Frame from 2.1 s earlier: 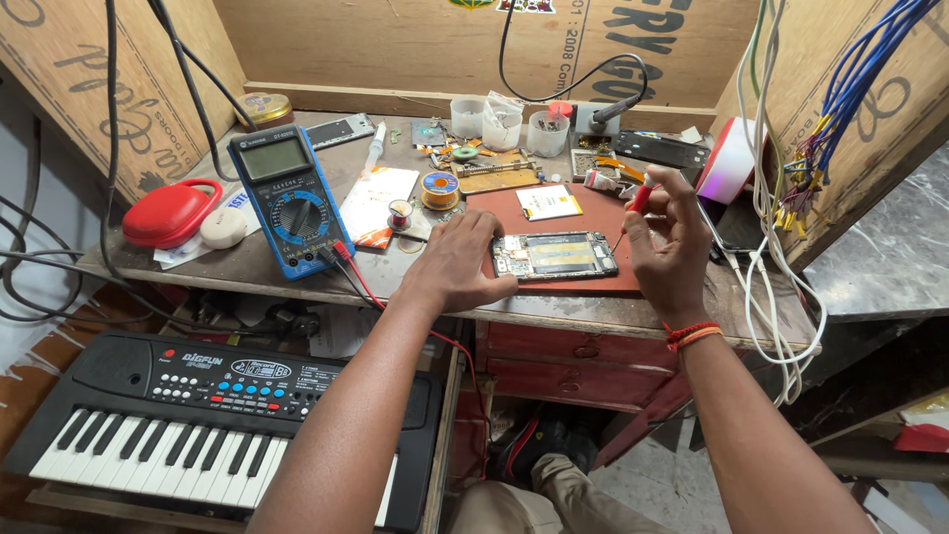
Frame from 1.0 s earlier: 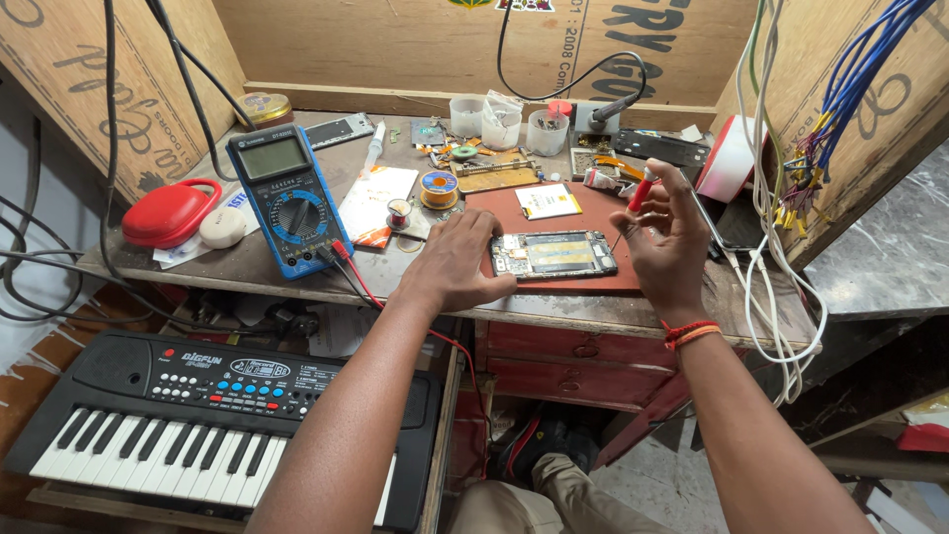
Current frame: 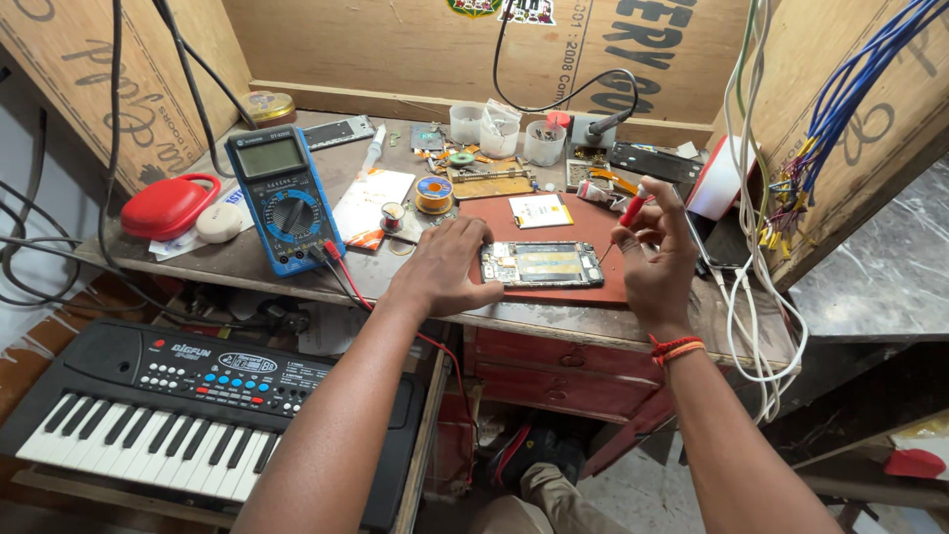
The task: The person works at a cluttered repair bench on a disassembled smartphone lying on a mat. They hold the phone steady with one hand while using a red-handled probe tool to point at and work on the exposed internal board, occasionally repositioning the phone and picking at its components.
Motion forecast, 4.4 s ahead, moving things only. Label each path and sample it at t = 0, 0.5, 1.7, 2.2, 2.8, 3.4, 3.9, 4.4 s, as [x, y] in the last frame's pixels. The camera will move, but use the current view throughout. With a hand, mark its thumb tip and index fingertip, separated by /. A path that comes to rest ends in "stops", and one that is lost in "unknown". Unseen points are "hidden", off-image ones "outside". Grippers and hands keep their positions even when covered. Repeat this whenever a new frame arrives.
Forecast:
red-handled precision screwdriver: [629, 217] [617, 230] [606, 225] [612, 228] [618, 227] [622, 227] [627, 226] [631, 241]
right hand: [614, 225]/[644, 179] [607, 238]/[631, 198] [596, 241]/[621, 193] [596, 244]/[627, 194] [604, 246]/[633, 195] [611, 241]/[640, 194] [615, 241]/[648, 194] [617, 243]/[629, 212]

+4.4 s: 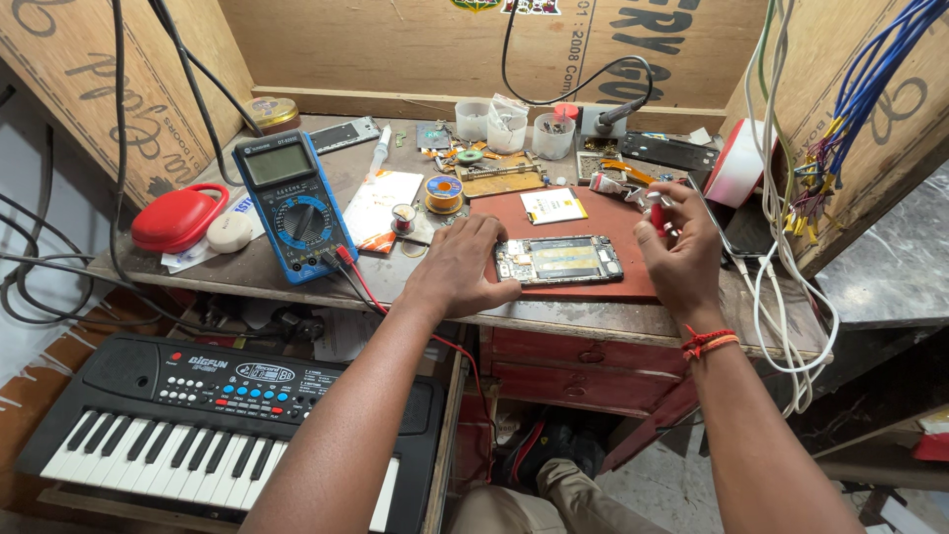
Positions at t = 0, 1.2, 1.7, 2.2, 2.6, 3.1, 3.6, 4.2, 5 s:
red-handled precision screwdriver: [657, 221] [634, 239] [660, 232] [666, 235] [682, 214] [665, 197] [659, 200] [651, 199] [639, 197]
right hand: [641, 225]/[654, 188] [620, 249]/[628, 209] [637, 242]/[654, 206] [641, 252]/[649, 220] [687, 214]/[688, 186] [659, 182]/[697, 165] [647, 189]/[680, 174] [627, 192]/[669, 172] [622, 200]/[655, 166]

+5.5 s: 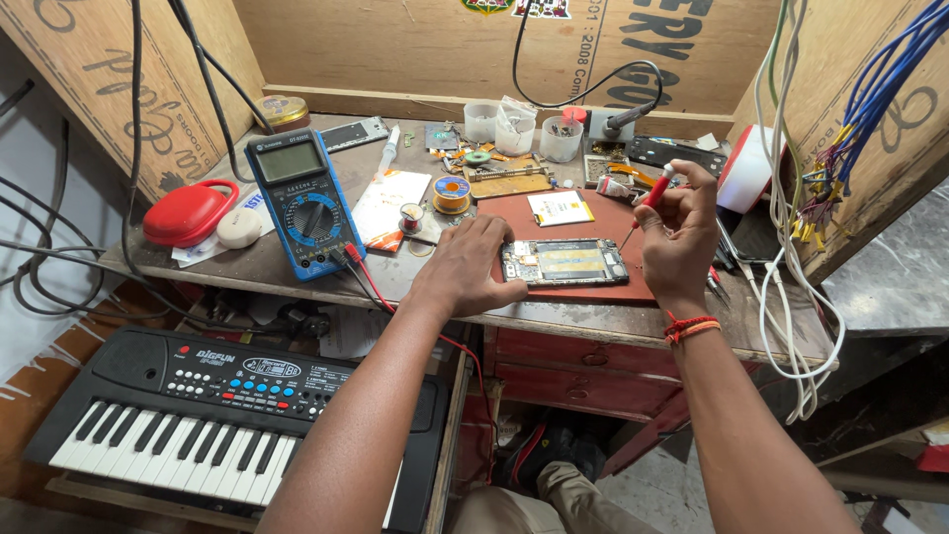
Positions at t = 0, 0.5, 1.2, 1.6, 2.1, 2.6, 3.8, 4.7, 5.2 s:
red-handled precision screwdriver: [652, 199] [648, 199] [652, 200] [642, 199] [643, 199] [640, 201] [646, 200] [654, 199] [671, 195]

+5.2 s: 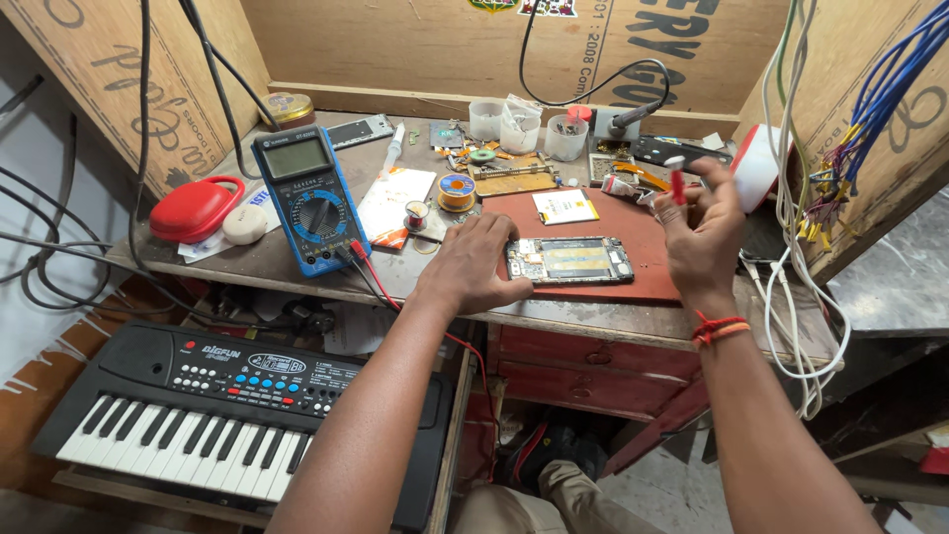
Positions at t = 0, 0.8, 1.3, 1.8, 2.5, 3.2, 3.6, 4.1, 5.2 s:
red-handled precision screwdriver: [679, 194] [629, 240] [630, 238] [629, 238] [629, 230] [629, 245] [638, 237] [632, 247] [631, 249]
right hand: [656, 196]/[683, 166] [638, 248]/[632, 237] [639, 244]/[634, 237] [638, 244]/[639, 240] [631, 244]/[627, 227] [635, 261]/[628, 242] stops

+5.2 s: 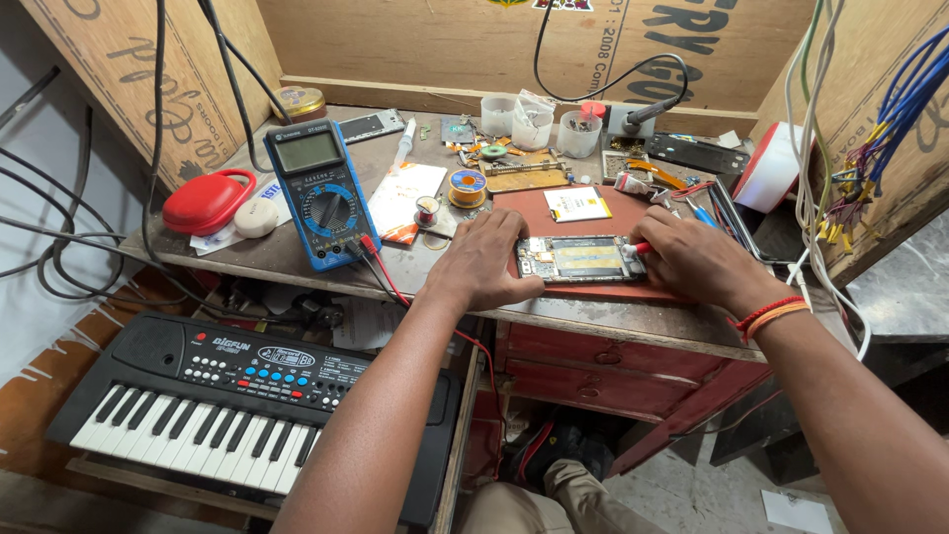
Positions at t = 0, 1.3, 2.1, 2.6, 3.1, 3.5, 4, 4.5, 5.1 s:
red-handled precision screwdriver: [644, 248] [673, 245] [670, 253] [675, 177] [671, 191] stops
right hand: [642, 256]/[640, 239] [668, 257]/[672, 249] [655, 262]/[662, 253] [668, 186]/[675, 152] [656, 190]/[691, 162] [645, 194]/[680, 164] [634, 203]/[677, 169] stops

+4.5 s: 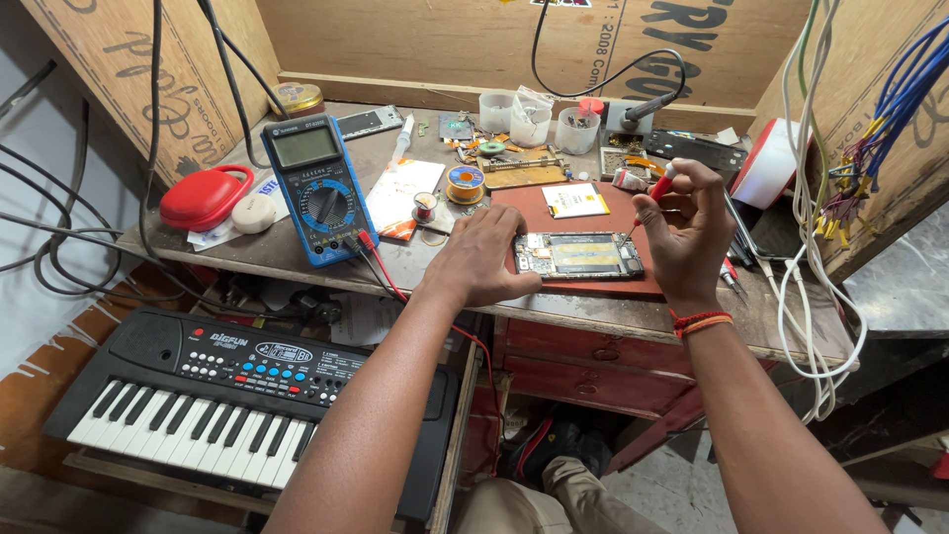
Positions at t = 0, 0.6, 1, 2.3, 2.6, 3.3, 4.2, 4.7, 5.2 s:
right hand: [633, 197]/[673, 165] [636, 192]/[679, 163] [632, 199]/[653, 160] [634, 199]/[669, 152] [626, 203]/[663, 155] [630, 203]/[666, 155] stops

